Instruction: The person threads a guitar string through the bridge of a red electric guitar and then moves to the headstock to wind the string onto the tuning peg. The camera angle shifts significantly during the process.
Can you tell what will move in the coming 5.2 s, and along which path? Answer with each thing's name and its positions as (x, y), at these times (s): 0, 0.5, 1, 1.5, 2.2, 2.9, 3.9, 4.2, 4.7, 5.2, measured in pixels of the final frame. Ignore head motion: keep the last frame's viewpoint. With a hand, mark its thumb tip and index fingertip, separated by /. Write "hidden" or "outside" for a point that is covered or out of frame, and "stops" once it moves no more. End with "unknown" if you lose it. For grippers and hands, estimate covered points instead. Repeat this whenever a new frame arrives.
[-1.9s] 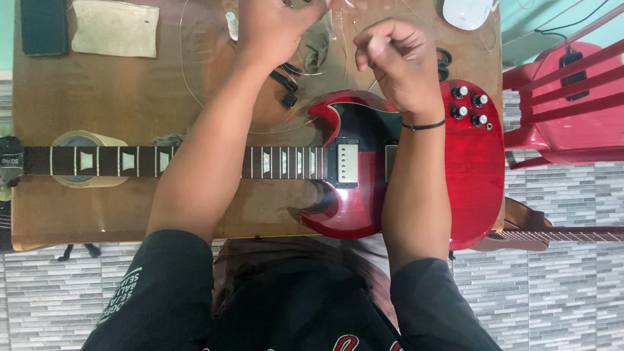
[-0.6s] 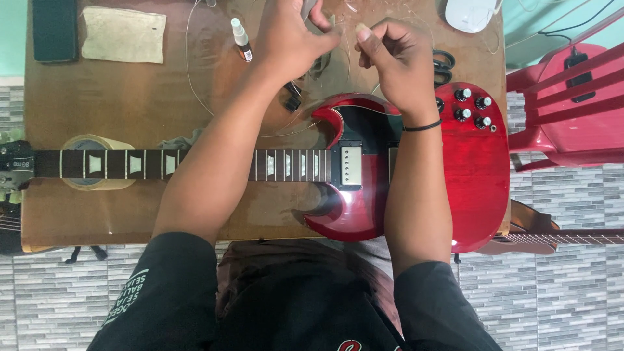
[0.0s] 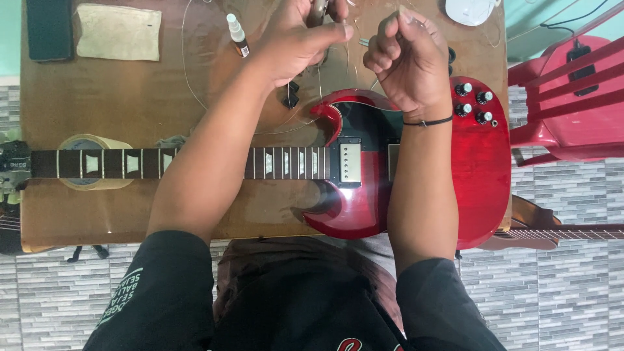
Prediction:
silver metal guitar tailpiece: (317, 12) (336, 16) (325, 16) (323, 15) (320, 13) (322, 16) (319, 18) (316, 20) (301, 19) (306, 19)
thin metal guitar string: (348, 51) (343, 76) (346, 59) stops
left hand: (350, 33)/(341, 20) (355, 36)/(372, 23) (359, 26)/(359, 21) outside/(351, 9) (355, 21)/(343, 21) (361, 34)/(356, 19) outside/(335, 1) outside/(329, 3) outside/(307, 8) outside/(314, 21)
right hand: (401, 18)/(390, 39) (396, 23)/(382, 35) (369, 24)/(354, 49) (410, 7)/(393, 12) (372, 20)/(370, 20) (375, 15)/(372, 16) (424, 4)/outside outside (570, 20)/(571, 1) (396, 38)/(394, 38)

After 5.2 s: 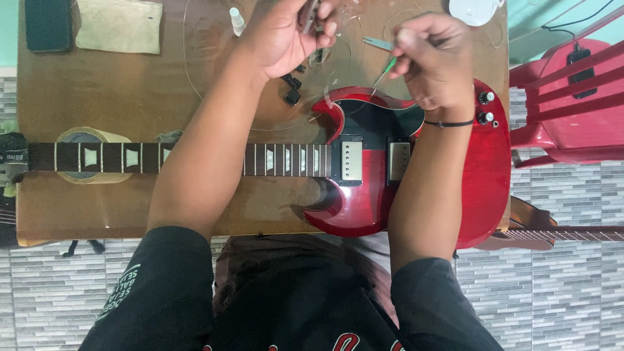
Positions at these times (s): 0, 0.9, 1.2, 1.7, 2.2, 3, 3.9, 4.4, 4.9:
silver metal guitar tailpiece: (310, 15) (328, 19) (334, 21) (333, 12) (337, 17) (343, 24) (351, 30) (351, 26) (353, 31)
thin metal guitar string: (349, 54) (359, 72) (360, 32) (361, 60) (358, 63) (367, 104) (368, 108) (365, 108) (371, 105)
left hand: outside/(319, 18) outside/(336, 18) (341, 2)/(339, 23) (358, 10)/(353, 7) outside/(339, 16) (352, 2)/(350, 21) (358, 13)/(353, 28) (363, 14)/(365, 14) (362, 14)/(367, 14)
right hand: (400, 36)/(398, 36) (368, 30)/(367, 23) (370, 31)/(377, 14) (384, 21)/(387, 13) (381, 22)/(383, 15) (377, 27)/(387, 14) (386, 26)/(388, 34) (392, 17)/(401, 18) (382, 15)/(398, 4)

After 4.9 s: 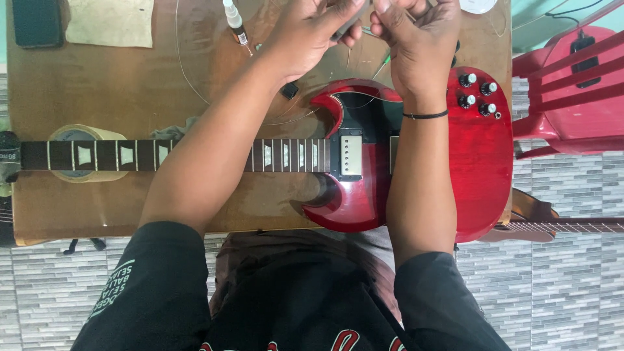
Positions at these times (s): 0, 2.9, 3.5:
silver metal guitar tailpiece: (351, 20) (376, 37) (359, 42)
thin metal guitar string: (371, 98) (347, 38) (333, 22)
right hand: (381, 3)/outside (395, 7)/(393, 14) (374, 18)/(367, 9)

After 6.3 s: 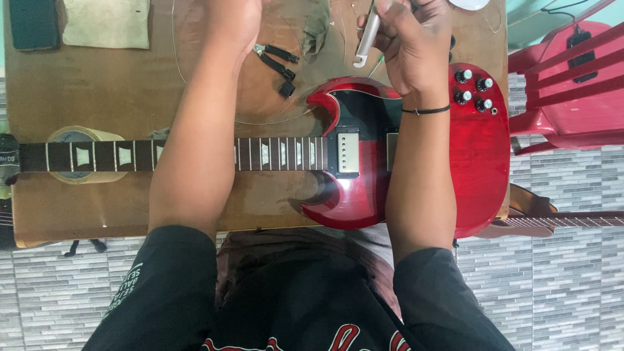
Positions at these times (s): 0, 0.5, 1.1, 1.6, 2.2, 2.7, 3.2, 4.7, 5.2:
silver metal guitar tailpiece: (370, 34) (389, 31) (410, 28) (440, 29) (452, 147) (450, 143) (444, 142) (444, 137) (442, 136)
thin metal guitar string: (342, 29) (345, 34) (344, 51) (376, 87) (415, 131) (408, 133) stops
right hand: (384, 7)/outside outside/(396, 8) outside/(406, 2) (425, 27)/(453, 63) (441, 134)/(454, 121) (437, 140)/(447, 132) (434, 136)/(445, 128) (426, 127)/(446, 129) (435, 122)/(446, 131)

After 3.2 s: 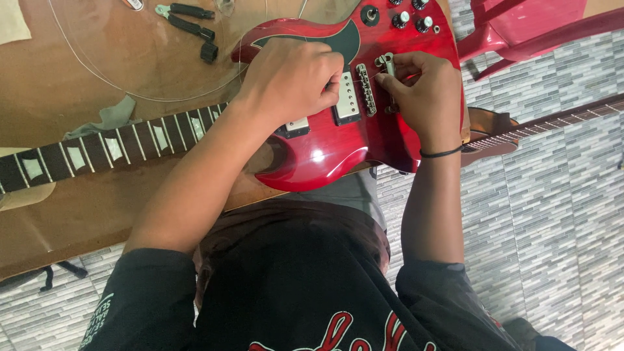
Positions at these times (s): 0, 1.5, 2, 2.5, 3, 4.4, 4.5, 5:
left hand: (327, 80)/(321, 87) (333, 87)/(328, 89) (333, 85)/(331, 87) (334, 84)/(332, 86) (335, 84)/(334, 83) stops
right hand: (380, 75)/(390, 64) (370, 67)/(391, 64) (379, 60)/(391, 66) (383, 64)/(391, 61) (391, 70)/(393, 54) (371, 67)/(383, 60) (381, 80)/(384, 69) (388, 104)/(397, 104)

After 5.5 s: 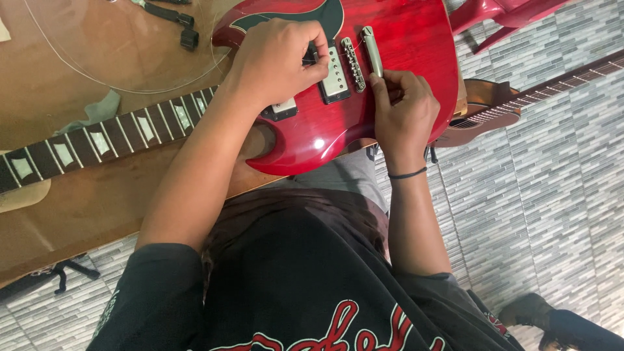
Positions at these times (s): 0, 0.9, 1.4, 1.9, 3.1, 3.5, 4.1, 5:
thin metal guitar string: (331, 58) (320, 66) (311, 61) (297, 55) (212, 60) (68, 103) outside outside
left hand: (321, 61)/(317, 60) (310, 69)/(304, 70) (297, 62)/(293, 65) (277, 56)/(273, 63) (78, 48)/(68, 62) unknown
right hand: (374, 76)/(380, 79) (364, 50)/(368, 32) (368, 56)/(364, 31) (359, 55)/(354, 40) (278, 65)/(282, 62) (126, 100)/(136, 101) outside outside

